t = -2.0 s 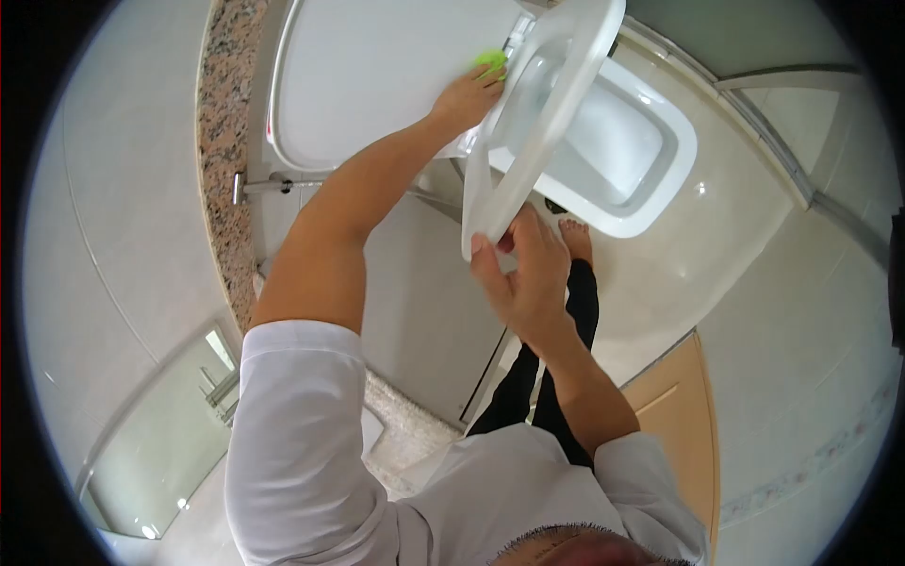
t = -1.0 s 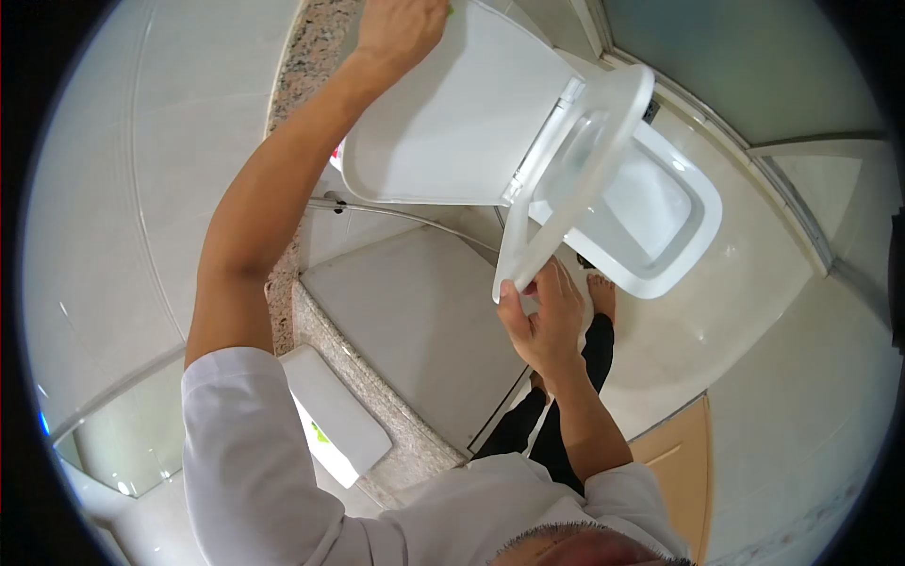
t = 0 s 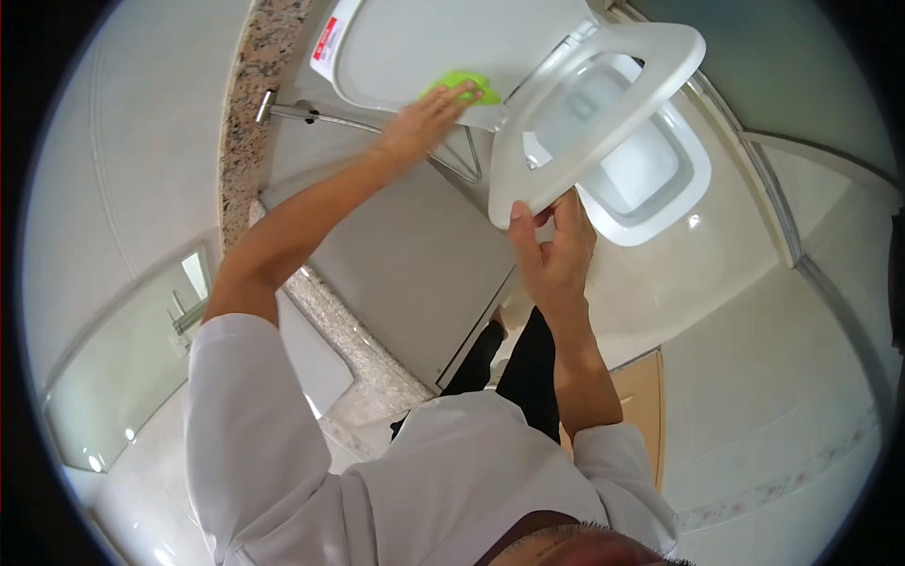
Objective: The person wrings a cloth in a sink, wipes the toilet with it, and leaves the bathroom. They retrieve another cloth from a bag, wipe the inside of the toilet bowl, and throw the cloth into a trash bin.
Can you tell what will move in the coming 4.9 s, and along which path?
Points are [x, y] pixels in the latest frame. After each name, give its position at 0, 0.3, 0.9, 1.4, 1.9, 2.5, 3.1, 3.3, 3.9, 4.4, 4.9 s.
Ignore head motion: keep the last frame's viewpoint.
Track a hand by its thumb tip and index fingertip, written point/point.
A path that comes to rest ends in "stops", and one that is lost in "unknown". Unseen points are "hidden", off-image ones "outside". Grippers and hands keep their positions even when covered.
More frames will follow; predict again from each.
green cloth: [464, 86] [561, 34] [464, 156] [614, 78] [547, 52] [516, 199] [652, 148] [665, 87] [744, 138] [675, 81] [600, 136]
white toilet seat: [583, 116] [584, 122] [572, 113] [543, 109] [554, 113] [549, 131] [580, 136] [625, 148] [624, 131] [626, 143] [634, 63]
left hand: [442, 115]/[469, 93] [540, 57]/[573, 41] [459, 157]/[462, 138] [601, 70]/[619, 64] [556, 74]/[563, 57] [510, 199]/[540, 181] [664, 125]/[636, 126] [669, 65]/[660, 62] [747, 137]/[750, 123] [701, 73]/[690, 64] [607, 156]/[628, 138]
right hand: [516, 199]/[532, 192] [522, 207]/[536, 201] [517, 205]/[528, 197] [512, 197]/[525, 196] [538, 214]/[547, 197] [544, 217]/[546, 200] [558, 231]/[566, 208] [567, 235]/[577, 212] [569, 249]/[581, 237] [563, 247]/[577, 229] [573, 241]/[568, 238]

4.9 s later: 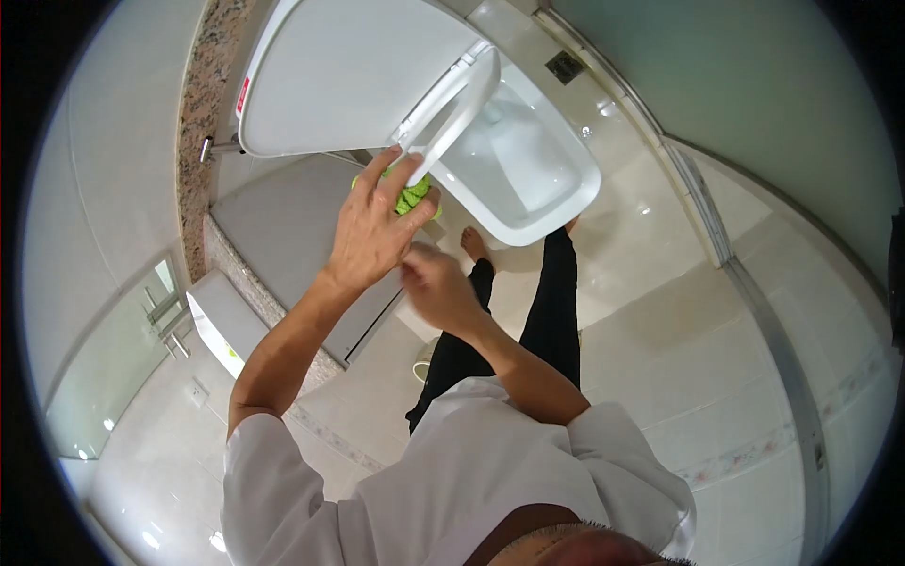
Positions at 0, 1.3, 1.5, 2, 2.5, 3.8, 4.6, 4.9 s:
green cloth: [409, 194] [497, 62] [453, 105] [481, 191] [544, 116] [585, 302] [595, 311] [577, 302]
white toilet seat: [450, 120] [351, 98] [350, 96] [339, 93] [348, 91] [503, 169] [491, 152] [491, 152]
left hand: [417, 207]/[432, 193] [301, 109]/[302, 81] [286, 96]/[291, 73] [251, 86]/[253, 69] [256, 79]/[263, 64] [540, 248]/[544, 230] [348, 168]/[334, 167] [319, 187]/[318, 183]
right hand: [403, 267]/[402, 263] [484, 60]/[493, 56] [431, 129]/[433, 114] [499, 186]/[500, 171] [556, 113]/[569, 104] [592, 292]/[604, 287] [596, 306]/[605, 302] [574, 293]/[587, 290]

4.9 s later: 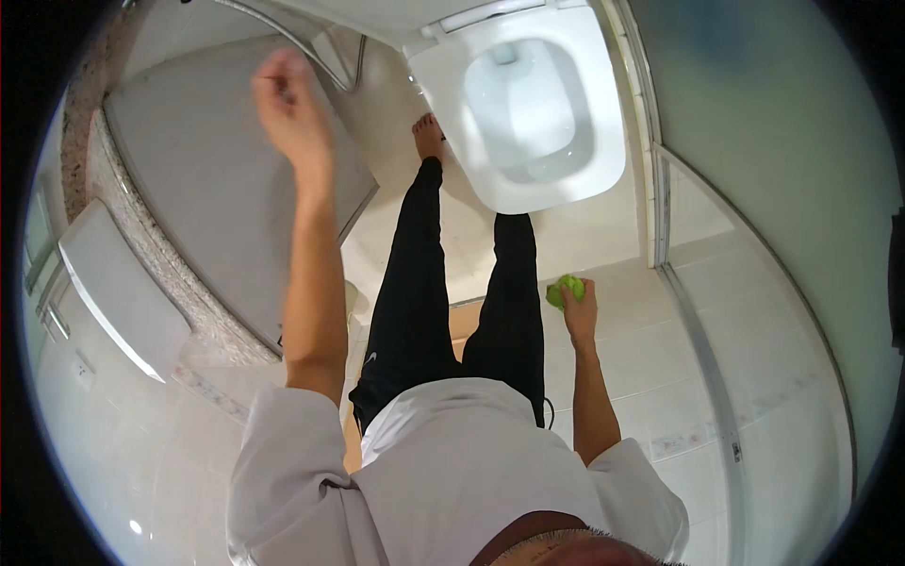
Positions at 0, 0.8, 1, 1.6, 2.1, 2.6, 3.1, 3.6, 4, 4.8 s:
green cloth: [564, 290] [394, 80] [434, 17] [480, 230] [458, 327] [372, 355] [473, 215] [136, 296] [102, 326] [108, 277]
left hand: [308, 72]/[301, 67] [339, 68]/[348, 64] [380, 17]/[372, 12] [445, 279]/[455, 248] [415, 447]/[364, 381] [355, 517]/[343, 498] [228, 431]/[222, 423] [214, 447]/[211, 440] [209, 420]/[204, 415] [174, 399]/[176, 393]
right hand: [566, 282]/[575, 279] [441, 221]/[453, 218] [439, 217]/[451, 217] [442, 237]/[459, 208] [440, 505]/[425, 463] [354, 515]/[330, 468] [385, 299]/[403, 266] [123, 431]/[102, 402] [100, 413]/[90, 397] [96, 361]/[90, 345]

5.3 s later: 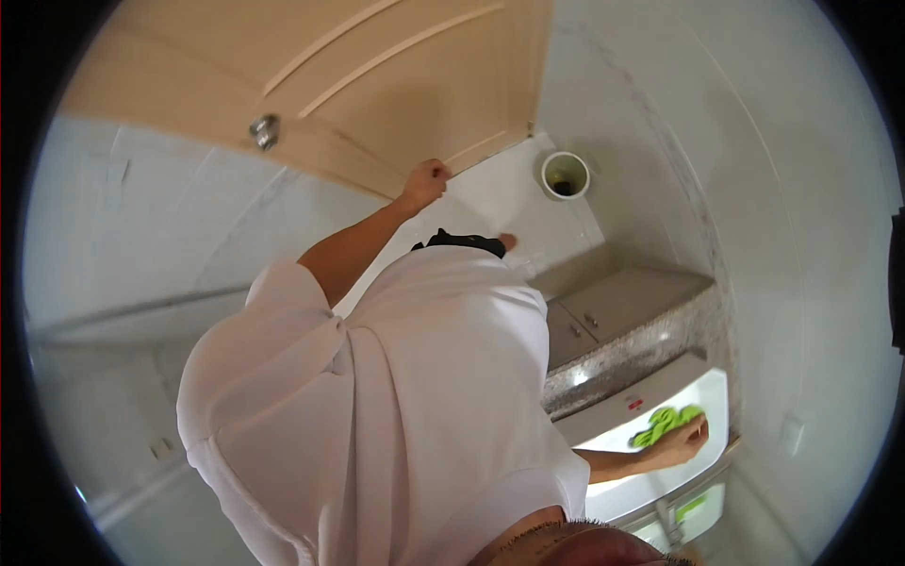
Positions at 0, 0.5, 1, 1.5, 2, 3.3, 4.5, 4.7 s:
green cloth: [665, 426] [648, 436] [648, 436] [648, 436] hidden hidden hidden hidden
tan paneled door: [339, 78] [339, 78] [338, 59] [412, 125] [567, 230] [510, 217] stops
left hand: [452, 170]/[453, 174] [327, 205]/[328, 206] [288, 256]/[290, 256] [300, 252]/[303, 253] [360, 197]/[363, 195] [344, 112]/[344, 118] [326, 117]/[328, 119] [341, 118]/[344, 118]
right hand: [704, 413]/[704, 416] [257, 155]/[276, 139] [269, 138]/[284, 138] [370, 231]/[380, 219] [566, 355]/[569, 349] [511, 111]/[513, 120] [408, 7]/[410, 9] [410, 17]/[412, 18]

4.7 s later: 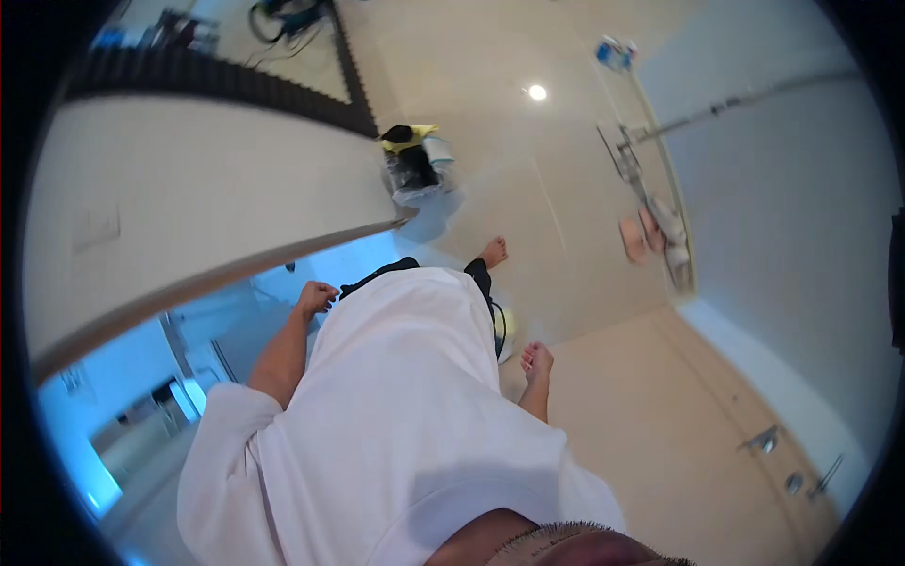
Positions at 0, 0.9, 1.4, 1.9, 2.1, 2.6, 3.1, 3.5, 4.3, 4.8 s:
left hand: [336, 288]/[337, 291] [341, 340]/[345, 341] [321, 350]/[327, 351] [337, 333]/[338, 338] [336, 318]/[341, 320] [378, 271]/[380, 273] [424, 142]/[420, 147] [491, 4]/[489, 9] outside outside
right hand: [535, 337]/[530, 339] [474, 256]/[474, 262] [426, 264]/[430, 270] [428, 257]/[435, 262] [480, 266]/[484, 270] [580, 253]/[576, 261] [617, 177]/[611, 183] [626, 144]/[621, 147] outside outside

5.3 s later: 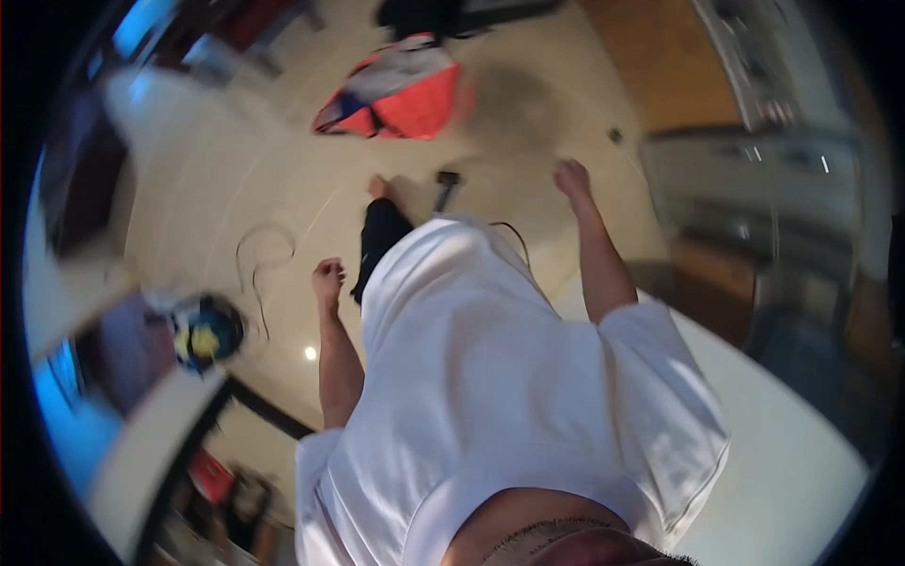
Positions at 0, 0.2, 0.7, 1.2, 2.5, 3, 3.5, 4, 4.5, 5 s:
translucent plastic bag: [400, 69] [400, 69] [406, 71] [411, 98] [439, 96] [400, 86] [402, 84] [393, 88] [308, 76] hidden
dark gray cloth: hidden hidden hidden hidden hidden hidden hidden [403, 37] [316, 48] [197, 289]
left hand: [335, 257]/[338, 256] [324, 179]/[327, 181] [366, 52]/[366, 52] [384, 104]/[372, 91] [408, 98]/[411, 96] [393, 86]/[397, 85] [387, 93]/[392, 89] [392, 101]/[393, 94] [313, 80]/[291, 67] [208, 308]/[207, 296]
right hand: [557, 160]/[553, 164] [544, 142]/[541, 146] [409, 52]/[408, 53] [413, 53]/[408, 43] [427, 71]/[424, 70] [424, 101]/[424, 101] [423, 100]/[421, 104] [397, 33]/[397, 37] [308, 39]/[309, 45] [153, 285]/[153, 281]

